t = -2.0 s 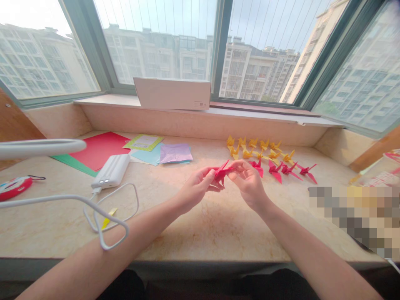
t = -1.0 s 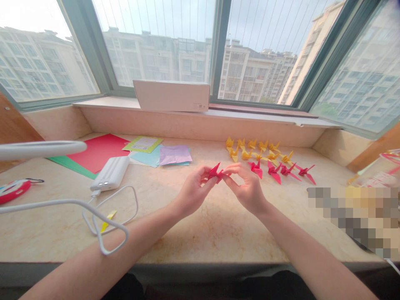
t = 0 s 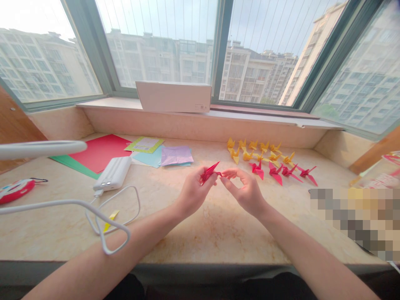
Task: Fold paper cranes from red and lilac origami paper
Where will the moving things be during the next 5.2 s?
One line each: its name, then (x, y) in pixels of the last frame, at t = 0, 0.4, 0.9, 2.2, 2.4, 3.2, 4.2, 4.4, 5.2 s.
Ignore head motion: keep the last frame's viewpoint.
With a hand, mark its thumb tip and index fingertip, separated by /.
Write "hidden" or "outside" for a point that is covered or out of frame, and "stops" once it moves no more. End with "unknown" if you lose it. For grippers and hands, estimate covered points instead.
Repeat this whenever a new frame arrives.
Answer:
red paper crane: (208, 173) (209, 174) (210, 175) (215, 169) (215, 169) (222, 175) (222, 173) stops
left hand: (218, 174)/(217, 177) (218, 176)/(219, 178) (221, 176)/(221, 180) (217, 171)/(219, 168) (216, 171)/(218, 168) (219, 173)/(217, 168) (223, 176)/(223, 178) (222, 175)/(219, 171) (221, 174)/(224, 181)
right hand: (223, 179)/(222, 176) (222, 181)/(220, 181) (222, 179)/(218, 182) (228, 171)/(224, 176) (227, 171)/(224, 174) (229, 172)/(225, 180) (230, 168)/(224, 178) (226, 170)/(219, 176) (227, 174)/(223, 175)

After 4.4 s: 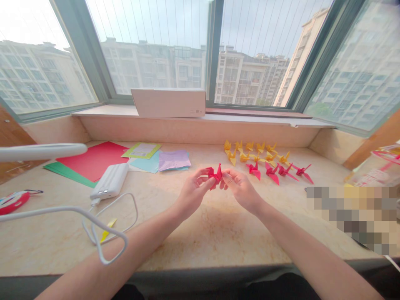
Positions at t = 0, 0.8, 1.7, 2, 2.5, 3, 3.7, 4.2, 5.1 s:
red paper crane: (216, 176) (215, 176) (225, 174) (226, 174) (224, 175) (224, 178) (227, 183) (216, 166) (216, 180)
left hand: (218, 178)/(216, 174) (217, 177)/(220, 183) (220, 181)/(219, 198) (220, 181)/(220, 199) (219, 181)/(222, 190) (221, 184)/(221, 189) (225, 194)/(222, 199) (217, 178)/(216, 180) (212, 177)/(213, 180)
right hand: (222, 173)/(215, 179) (222, 177)/(219, 178) (237, 163)/(236, 157) (236, 162)/(234, 157) (234, 164)/(233, 159) (230, 167)/(226, 166) (227, 170)/(226, 163) (230, 167)/(226, 162) (221, 178)/(217, 180)

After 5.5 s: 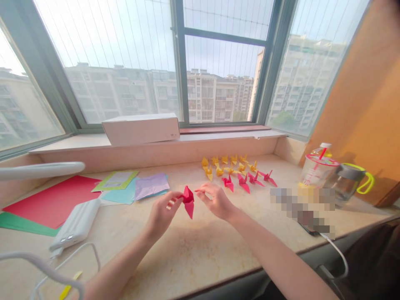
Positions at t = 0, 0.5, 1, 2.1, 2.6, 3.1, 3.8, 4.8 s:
red paper crane: (188, 200) (203, 189) (214, 184) (215, 190) (214, 193) (215, 191) (216, 184) (216, 184)
lilac origami paper sheet: (152, 185) (152, 185) (152, 185) (152, 185) (152, 185) (152, 185) (152, 185) (163, 178)
left hand: (183, 198)/(185, 199) (199, 186)/(200, 188) (211, 182)/(212, 184) (232, 175)/(230, 172) (232, 180)/(230, 176) (234, 179)/(232, 174) unknown
right hand: (198, 194)/(194, 194) (233, 217)/(229, 222) (244, 221)/(240, 227) (258, 212)/(251, 214) (262, 211)/(254, 214) (263, 211)/(254, 211) (259, 209)/(252, 209) (175, 209)/(177, 190)

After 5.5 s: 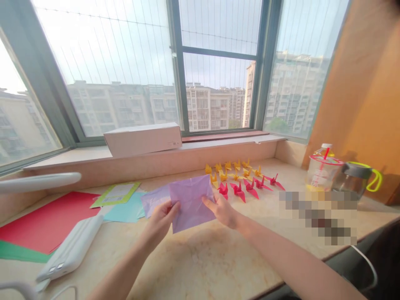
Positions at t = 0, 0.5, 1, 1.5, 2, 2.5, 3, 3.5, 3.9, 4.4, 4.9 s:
lilac origami paper sheet: (192, 203) (192, 207) (194, 211) (183, 205) (190, 218) (188, 219) (189, 216) (189, 205) (190, 211) (193, 213) (191, 216)
left hand: (182, 201)/(187, 199) (174, 206)/(183, 207) (187, 211)/(186, 201) (183, 203)/(191, 211) (193, 215)/(197, 214) (191, 213)/(194, 208) (196, 216)/(196, 218) (184, 203)/(190, 220) (189, 210)/(189, 216) (190, 210)/(190, 202) (188, 209)/(190, 198)
right hand: (203, 196)/(198, 198) (207, 197)/(206, 195) (203, 198)/(203, 195) (200, 213)/(196, 211) (198, 208)/(196, 197) (205, 210)/(195, 210) (198, 207)/(198, 207) (204, 208)/(198, 210) (201, 207)/(197, 197) (200, 206)/(200, 196) (199, 206)/(203, 209)

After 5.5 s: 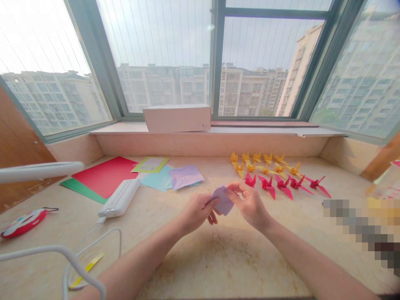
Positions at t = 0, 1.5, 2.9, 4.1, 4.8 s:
lilac origami paper sheet: (221, 201) (221, 192) (214, 185) (212, 185) (218, 186)
left hand: (223, 199)/(222, 213) (220, 193)/(224, 200) (221, 194)/(223, 198) (212, 184)/(217, 181) (223, 196)/(224, 190)
right hand: (226, 191)/(224, 191) (224, 202)/(223, 200) (226, 189)/(223, 184) (223, 203)/(215, 203) (229, 187)/(229, 179)

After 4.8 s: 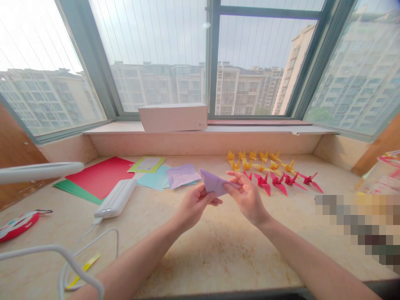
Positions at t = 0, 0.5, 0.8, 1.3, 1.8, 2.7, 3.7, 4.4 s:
lilac origami paper sheet: (214, 184) (215, 189) (214, 194) (213, 194) (215, 192) (212, 191) (210, 194) (207, 198)
left hand: (219, 194)/(220, 188) (215, 188)/(215, 192) (214, 188)/(215, 187) (217, 191)/(209, 194) (220, 195)/(215, 199) (215, 197)/(213, 186) (211, 194)/(210, 183) (207, 194)/(209, 185)
right hand: (225, 185)/(225, 177) (222, 192)/(221, 183) (218, 197)/(214, 186) (215, 195)/(213, 187) (218, 192)/(214, 185) (217, 197)/(217, 184) (216, 197)/(213, 189) (216, 203)/(208, 192)

